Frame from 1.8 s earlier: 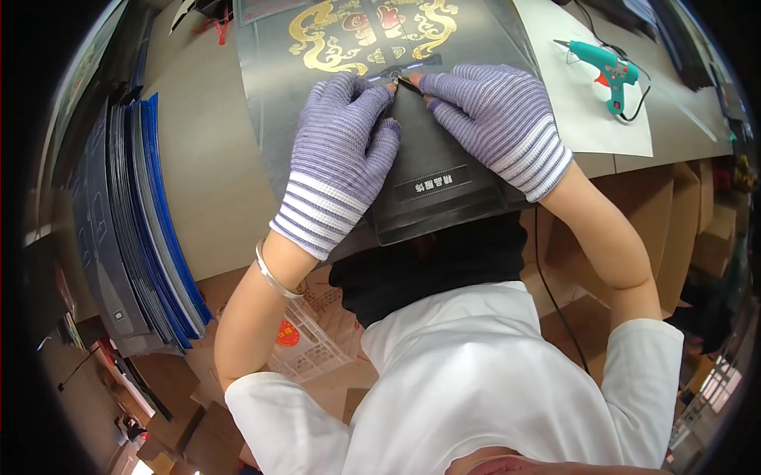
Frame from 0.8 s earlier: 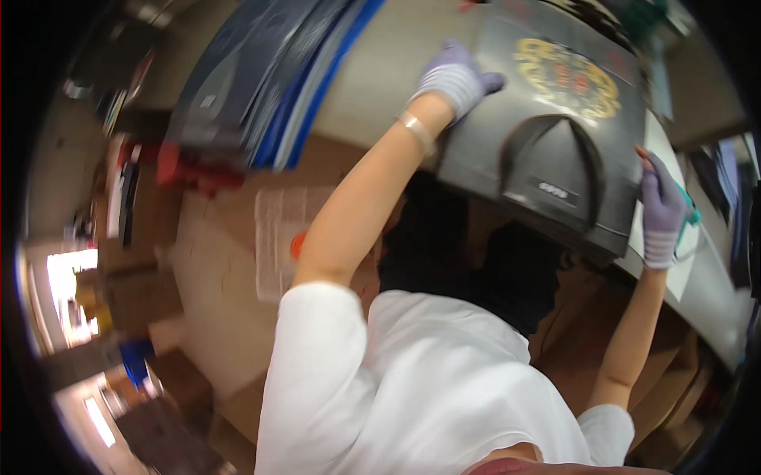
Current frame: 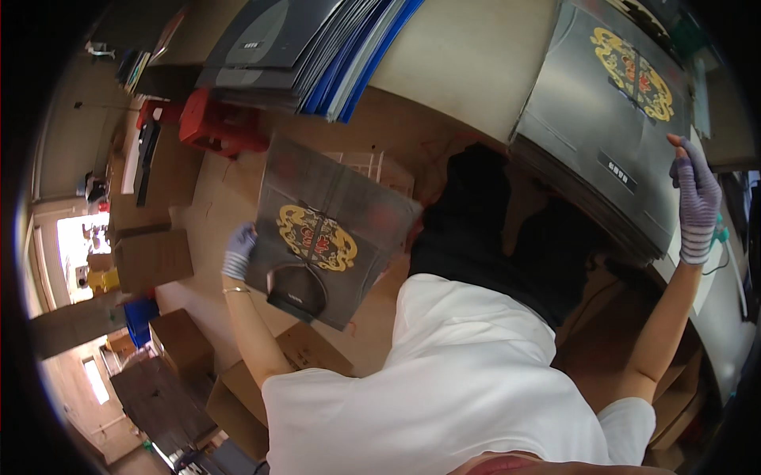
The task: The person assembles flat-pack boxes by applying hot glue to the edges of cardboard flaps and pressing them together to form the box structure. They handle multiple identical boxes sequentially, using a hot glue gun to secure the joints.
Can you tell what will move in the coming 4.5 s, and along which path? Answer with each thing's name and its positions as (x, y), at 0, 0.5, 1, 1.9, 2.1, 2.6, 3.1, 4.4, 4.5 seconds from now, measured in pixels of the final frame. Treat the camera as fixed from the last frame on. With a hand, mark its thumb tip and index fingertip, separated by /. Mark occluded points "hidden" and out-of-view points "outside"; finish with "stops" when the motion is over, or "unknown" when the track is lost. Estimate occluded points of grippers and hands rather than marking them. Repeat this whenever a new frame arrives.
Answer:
gray paper shirt panel with gold dragon emblem: (323, 234) (338, 222) (319, 213) (396, 191) (482, 172) stops
curved black and tan cardboard collar strip: hidden hidden outside (654, 99) (647, 170) (634, 163) stops
teal hot glue gun: (717, 228) (717, 228) (717, 228) (717, 228) (717, 228) (741, 243) (633, 220) (675, 243) (680, 246)
left hand: (254, 231)/(254, 226) (285, 221)/(290, 230) (281, 197)/(279, 192) (586, 84)/(613, 61) (576, 139)/(585, 129) (575, 146)/(597, 142) (580, 149)/(599, 144) stops
right hand: (678, 153)/(672, 137) (678, 81)/(675, 74) (625, 10)/(623, 9) (643, 112)/(649, 112) (698, 269)/(704, 260) (730, 240)/(730, 234) (613, 222)/(634, 233) (649, 236)/(662, 254) (656, 242)/(668, 250)

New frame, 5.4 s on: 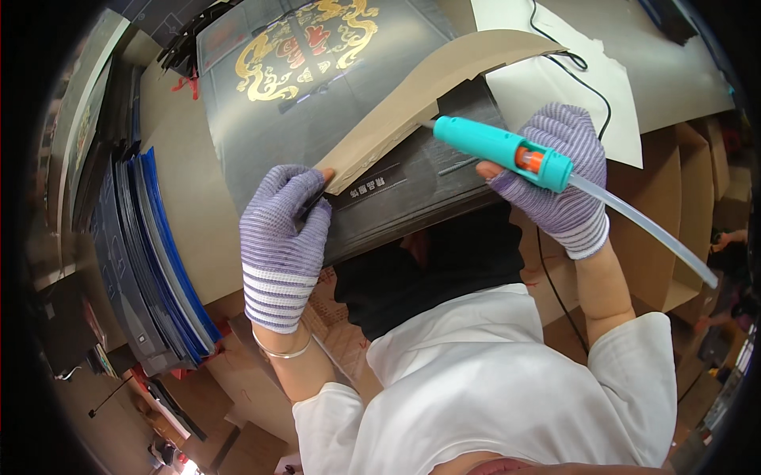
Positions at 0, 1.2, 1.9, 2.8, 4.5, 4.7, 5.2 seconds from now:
curved black and tan cardboard collar strip: (379, 134) (377, 134) (350, 144) (384, 224) (372, 232) (383, 226) (373, 229)
teal hot glue gun: (508, 152) (546, 125) (579, 56) (574, 53) stops
left hand: (321, 207)/(326, 174) (318, 209)/(320, 182) (264, 205)/(257, 176) (324, 261)/(325, 244) (328, 259)/(329, 240) (329, 260)/(329, 239) (331, 265)/(327, 239)
right hand: (469, 176)/(519, 170) (522, 143)/(549, 121) (609, 108)/(621, 97) (469, 190)/(462, 189) (393, 232)/(379, 229) (450, 204)/(441, 203) (402, 228)/(389, 224)

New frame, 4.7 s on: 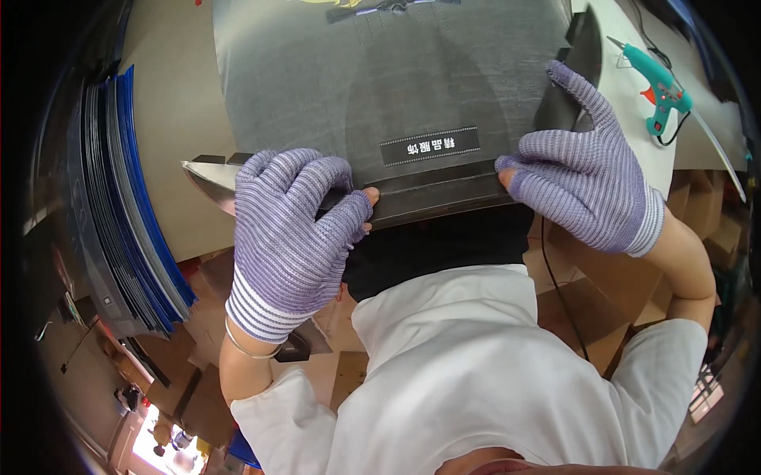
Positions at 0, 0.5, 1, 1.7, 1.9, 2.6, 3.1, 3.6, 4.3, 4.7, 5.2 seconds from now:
curved black and tan cardboard collar strip: (438, 196) (423, 196) (443, 197) (415, 178) (409, 172) (408, 206) (429, 226) (433, 229) (404, 254) (411, 257) (411, 256)
teal hot glue gun: (660, 83) (660, 83) (660, 83) (660, 83) (660, 83) (660, 83) (654, 79) hidden (419, 209) (435, 192) (449, 180)
left hand: (351, 222)/(361, 198) (354, 230)/(356, 197) (296, 225)/(316, 181) (337, 124)/(320, 68) (329, 99)/(305, 48) (377, 65)/(358, 54) (301, 141)/(263, 93) (279, 154)/(245, 104) (263, 168)/(217, 125) (262, 174)/(212, 128) (266, 173)/(210, 128)
right hand: (521, 190)/(515, 188) (462, 204)/(449, 196) (569, 167)/(546, 157) (496, 84)/(483, 36) (461, 81)/(460, 31) (399, 57)/(403, 45) (665, 114)/(673, 104) (693, 53)/(684, 30) (418, 243)/(435, 192) (440, 247)/(457, 182) (439, 227)/(464, 163)

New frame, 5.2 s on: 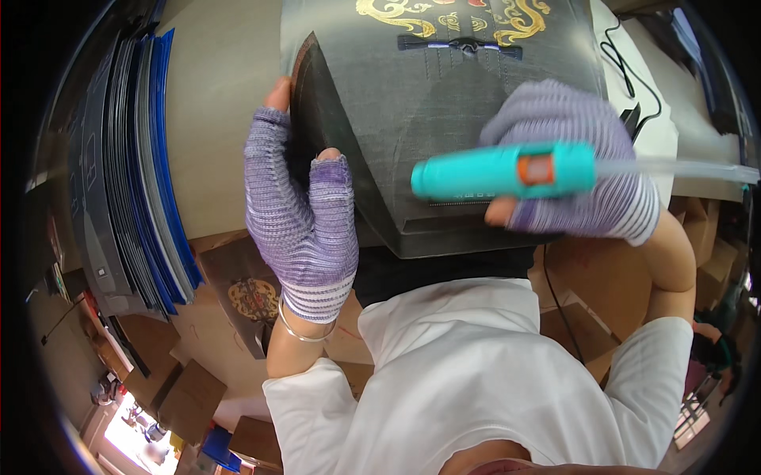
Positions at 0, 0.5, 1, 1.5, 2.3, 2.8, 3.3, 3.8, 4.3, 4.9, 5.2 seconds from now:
curved black and tan cardboard collar strip: (464, 241) (462, 241) (472, 239) (476, 237) (482, 236) (482, 235) (480, 237) (478, 234) (478, 236) (474, 231) (472, 230)
teal hot glue gun: (509, 172) (509, 185) (514, 172) (524, 153) (573, 88) (577, 86) (586, 77) (600, 49) (593, 65) (608, 88) (609, 91)
left hand: (328, 147)/(277, 91) (342, 143)/(307, 81) (359, 141)/(325, 78) (367, 147)/(336, 86) (367, 150)/(339, 88) (369, 152)/(339, 86) (366, 160)/(343, 90) (339, 161)/(313, 108) (341, 162)/(316, 109) (390, 149)/(398, 95) (381, 142)/(402, 96)
right hand: (487, 218)/(511, 164) (488, 227)/(510, 168) (486, 206)/(517, 156) (493, 182)/(532, 144) (526, 122)/(570, 108) (535, 121)/(572, 103) (540, 111)/(565, 88) (509, 94)/(503, 46) (486, 129)/(513, 76) (542, 120)/(553, 89) (545, 118)/(568, 85)

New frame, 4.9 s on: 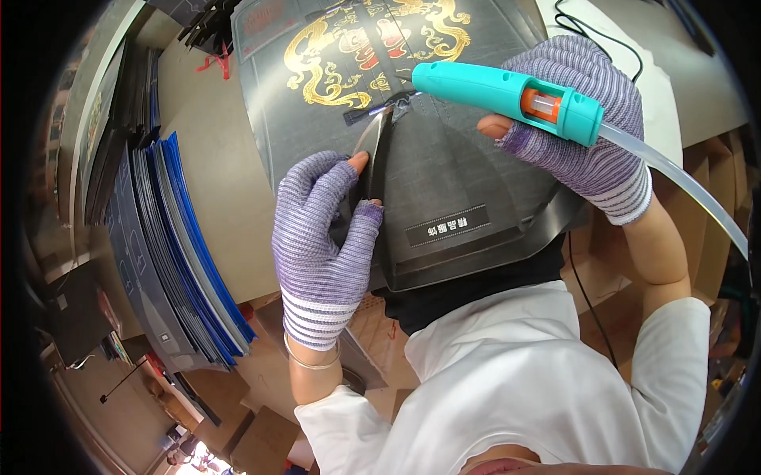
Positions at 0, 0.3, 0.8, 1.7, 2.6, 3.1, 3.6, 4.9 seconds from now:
teal hot glue gun: (514, 99) (520, 99) (495, 102) (512, 98) (557, 142) (586, 178) (574, 183) (647, 14)
left hand: (369, 210)/(360, 165) (362, 205)/(365, 163) (376, 196)/(367, 166) (377, 195)/(368, 168) (371, 190)/(359, 167) (371, 189)/(359, 166) unknown
right hand: (477, 151)/(488, 110) (484, 145)/(501, 99) (474, 142)/(491, 103) (496, 134)/(515, 94) (546, 181)/(568, 126) (577, 217)/(591, 155) (568, 222)/(575, 165) (658, 21)/(662, 32)

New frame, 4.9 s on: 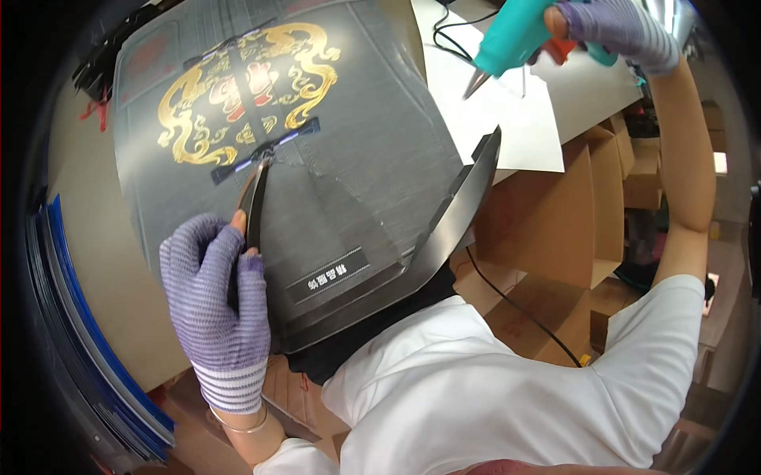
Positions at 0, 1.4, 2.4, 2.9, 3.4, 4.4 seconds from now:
curved black and tan cardboard collar strip: (347, 311) (340, 306) (346, 305) (345, 309) (346, 308) (350, 284)
teal hot glue gun: (529, 26) (523, 75) (499, 73) stops
left hand: (243, 258)/(233, 226) (237, 256)/(227, 226) (243, 254)/(230, 219) (251, 252)/(239, 219) (252, 250)/(241, 222) (252, 223)/(240, 205)
right hand: (541, 32)/(542, 41) (512, 88)/(509, 70) (425, 207)/(412, 173) (378, 211)/(344, 168) (357, 208)/(347, 179) (333, 150)/(318, 120)

